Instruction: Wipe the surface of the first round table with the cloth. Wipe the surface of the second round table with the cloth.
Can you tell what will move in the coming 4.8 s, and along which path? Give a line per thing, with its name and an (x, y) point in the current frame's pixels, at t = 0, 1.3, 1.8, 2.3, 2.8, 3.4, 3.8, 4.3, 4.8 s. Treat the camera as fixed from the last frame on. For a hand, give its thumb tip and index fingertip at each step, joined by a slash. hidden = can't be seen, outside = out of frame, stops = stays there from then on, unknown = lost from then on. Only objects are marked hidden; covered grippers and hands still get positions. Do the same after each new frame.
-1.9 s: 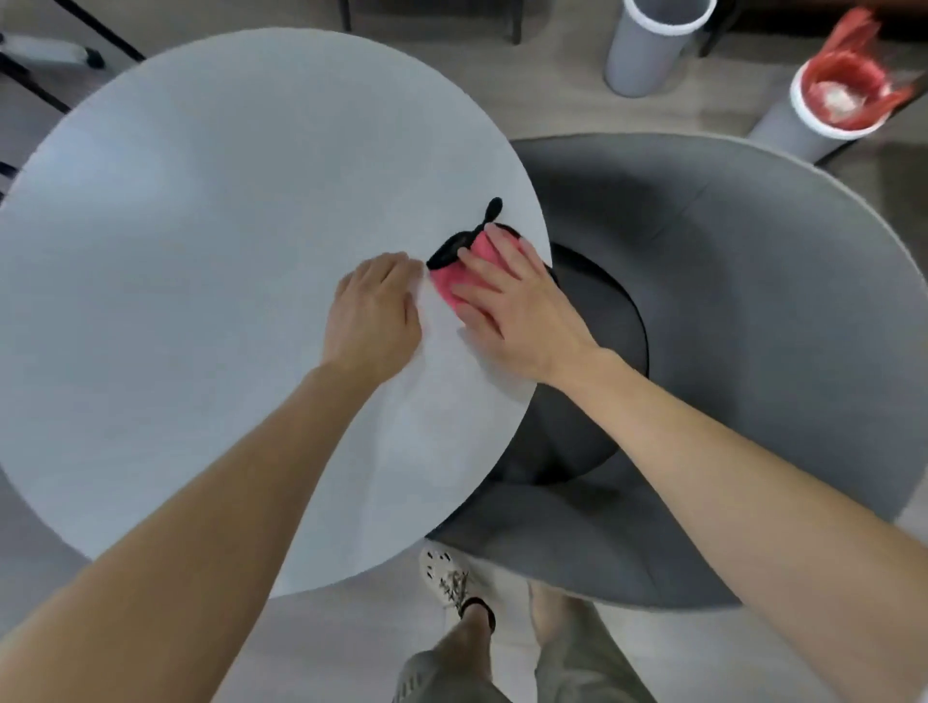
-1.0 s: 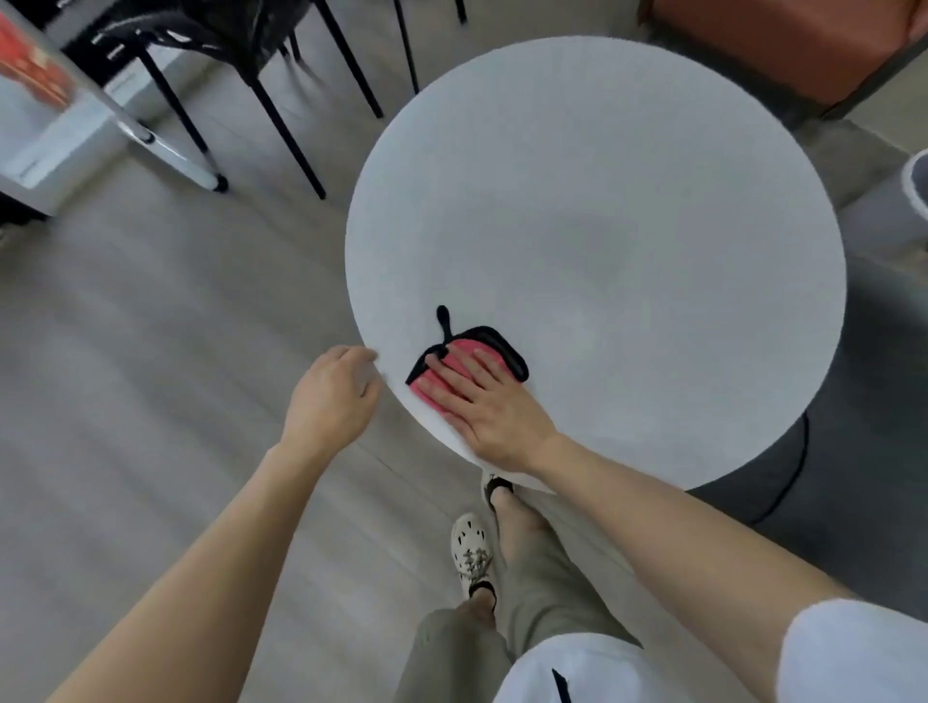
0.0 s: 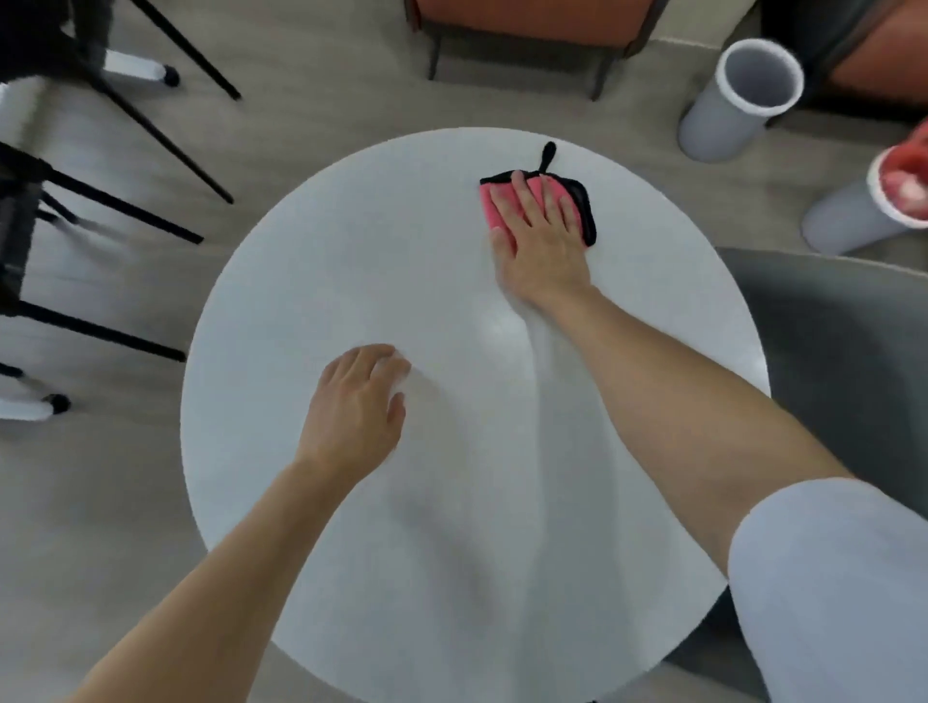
pink cloth with black trim: (536, 207) (529, 451) (474, 501) outside hidden hidden hidden hidden hidden
left hand: (390, 400)/(401, 369) (299, 568)/(311, 541) outside/(345, 668) outside unknown
right hand: (500, 224)/(503, 185) (490, 484)/(492, 429) (460, 492)/(444, 469) outside unknown

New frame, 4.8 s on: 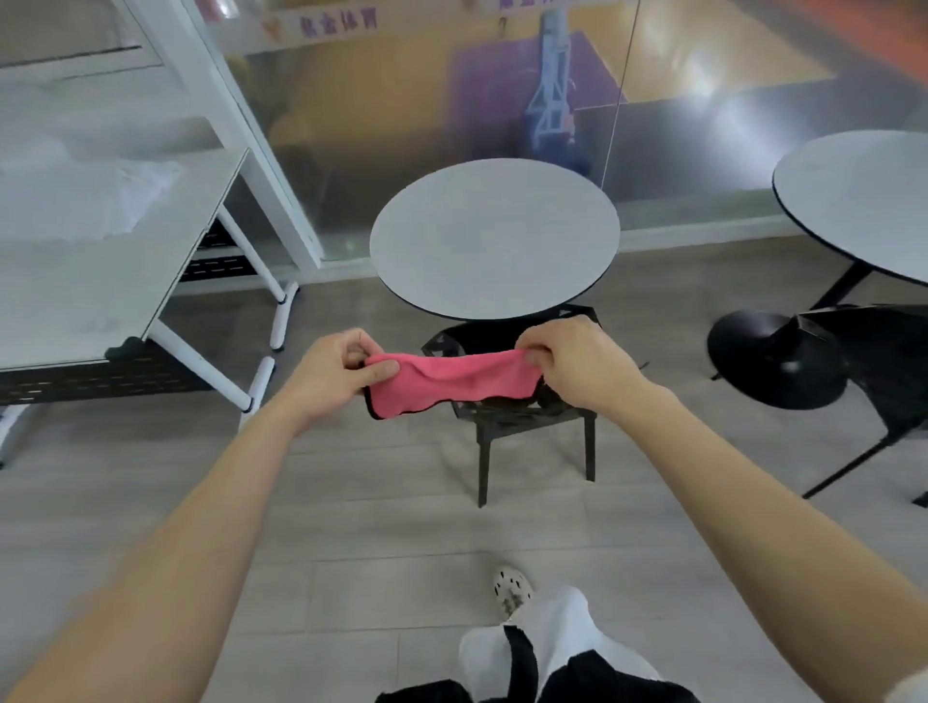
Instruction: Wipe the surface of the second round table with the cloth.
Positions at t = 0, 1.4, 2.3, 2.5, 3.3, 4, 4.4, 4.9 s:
pink cloth with black trim: (454, 380) (367, 173) (411, 134) (426, 145) (437, 135) (445, 137) (420, 151) (427, 212)
left hand: (395, 371)/(377, 370) (355, 160)/(361, 152) (408, 127)/(415, 131) (428, 128)/(432, 134) (449, 111)/(445, 109) (450, 117)/(447, 116) (423, 147)/(417, 144) (442, 194)/(462, 203)
right hand: (544, 356)/(532, 367) (391, 166)/(388, 159) (406, 117)/(411, 134) (424, 145)/(426, 145) (432, 154)/(447, 152) (423, 166)/(424, 165) (410, 150)/(425, 150) (390, 236)/(389, 250)

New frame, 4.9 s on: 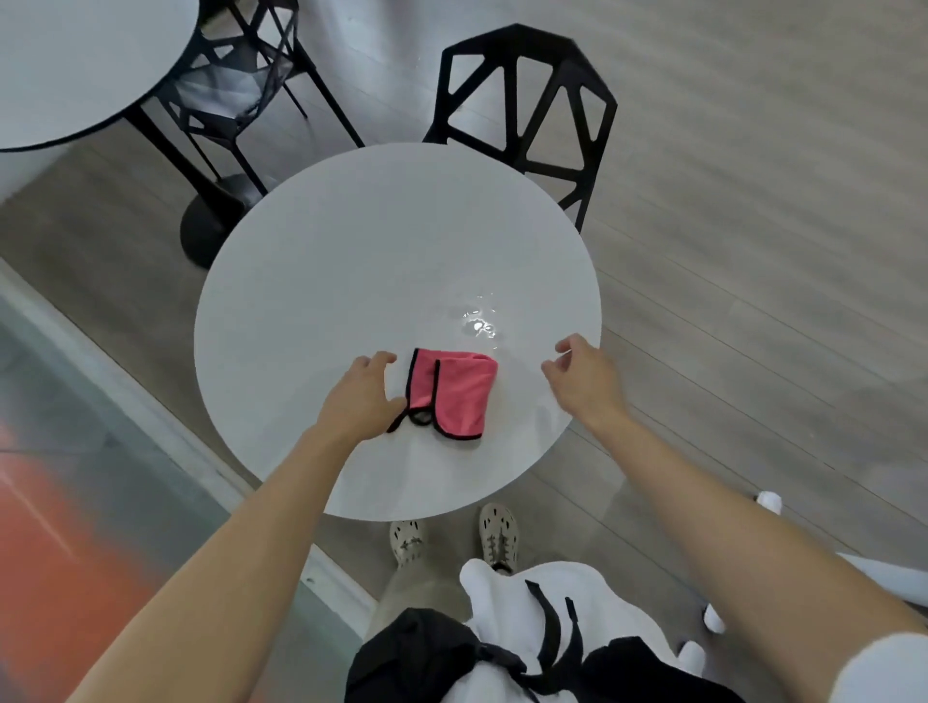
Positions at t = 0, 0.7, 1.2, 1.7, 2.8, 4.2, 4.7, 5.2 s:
pink cloth with black trim: (451, 393) (427, 378) (531, 310) (531, 302) (398, 333) (344, 310) (477, 235) (446, 264)
left hand: (403, 399)/(393, 357) (385, 482)/(350, 381) (388, 481)/(354, 376) (388, 475)/(353, 376) (306, 368)/(311, 271) (309, 367)/(314, 270) (309, 366)/(310, 267) (397, 336)/(385, 286)
right hand: (549, 362)/(560, 352) (411, 408)/(403, 366) (505, 315)/(529, 287) (510, 300)/(537, 264) (384, 344)/(394, 308) (332, 343)/(316, 304) (477, 240)/(494, 228) (451, 284)/(467, 291)

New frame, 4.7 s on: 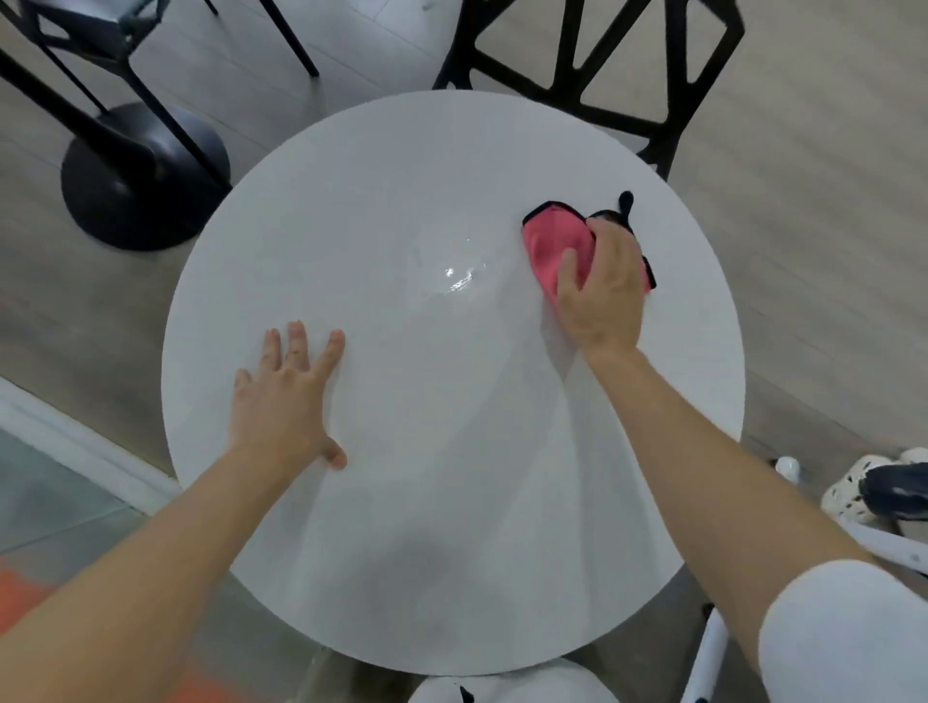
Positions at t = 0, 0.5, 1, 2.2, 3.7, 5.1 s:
pink cloth with black trim: (583, 257) (535, 302) (570, 303) (463, 349) (299, 330) (467, 319)
left hand: (354, 459)/(334, 315) (481, 411)/(454, 338) (510, 396)/(460, 333) (308, 458)/(260, 300) (306, 449)/(185, 332) (315, 468)/(303, 289)
right hand: (574, 259)/(591, 235) (541, 323)/(558, 328) (591, 309)/(613, 270) (428, 363)/(443, 301) (260, 355)/(255, 293) (436, 317)/(454, 268)

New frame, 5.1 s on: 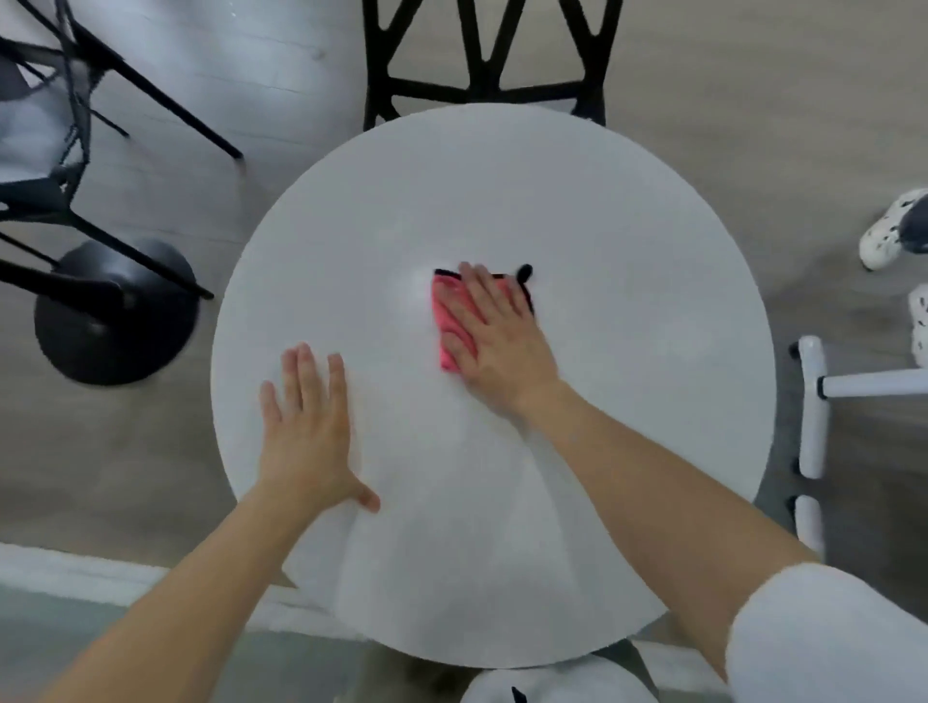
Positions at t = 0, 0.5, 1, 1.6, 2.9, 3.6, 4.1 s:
pink cloth with black trim: (480, 319) (509, 246) (691, 285) (646, 212) (639, 194) (609, 216) (529, 189)
left hand: (398, 507)/(323, 349) (451, 386)/(416, 244) (452, 368)/(478, 218) (451, 366)/(477, 219) (456, 366)/(482, 218) (453, 373)/(482, 223) (445, 369)/(479, 228)
right hand: (451, 328)/(450, 277) (477, 240)/(503, 195) (660, 273)/(707, 246) (622, 211)/(652, 176) (603, 194)/(635, 151) (567, 209)/(593, 170) (492, 172)/(520, 137)

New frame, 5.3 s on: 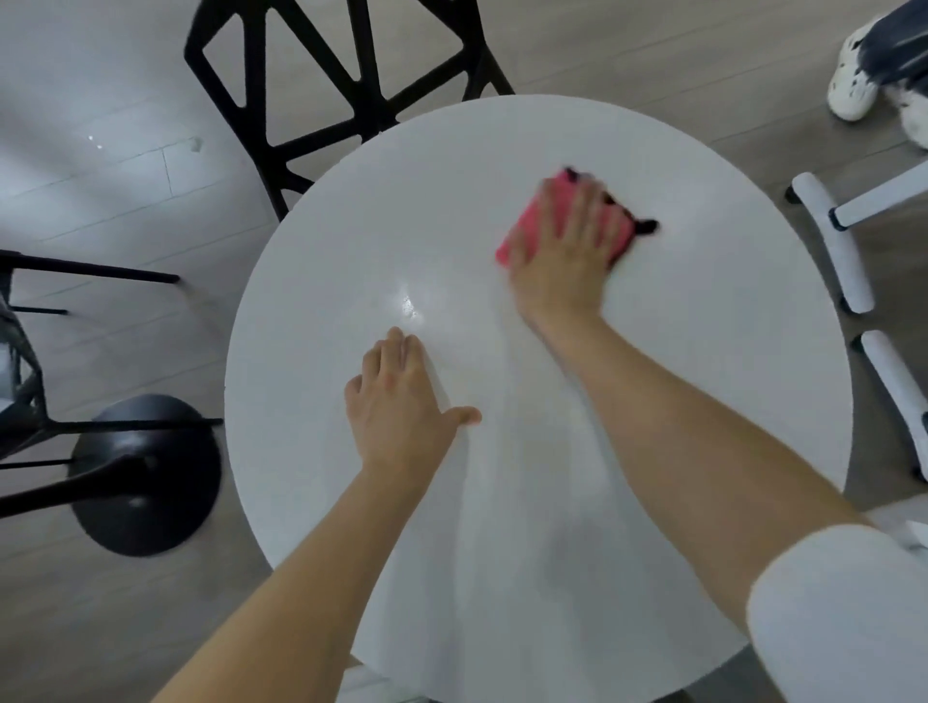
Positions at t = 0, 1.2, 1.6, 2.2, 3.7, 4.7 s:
pink cloth with black trim: (566, 232) (756, 277) (580, 134) (544, 120) (754, 331) (744, 441)
left hand: (484, 406)/(409, 334) (610, 391)/(549, 238) (611, 395)/(550, 242) (604, 395)/(548, 242) (607, 397)/(555, 244) (604, 353)/(618, 308)
right hand: (526, 228)/(562, 179) (712, 263)/(759, 226) (543, 132)/(558, 82) (508, 113)/(523, 67) (736, 316)/(789, 292) (705, 425)/(772, 404)

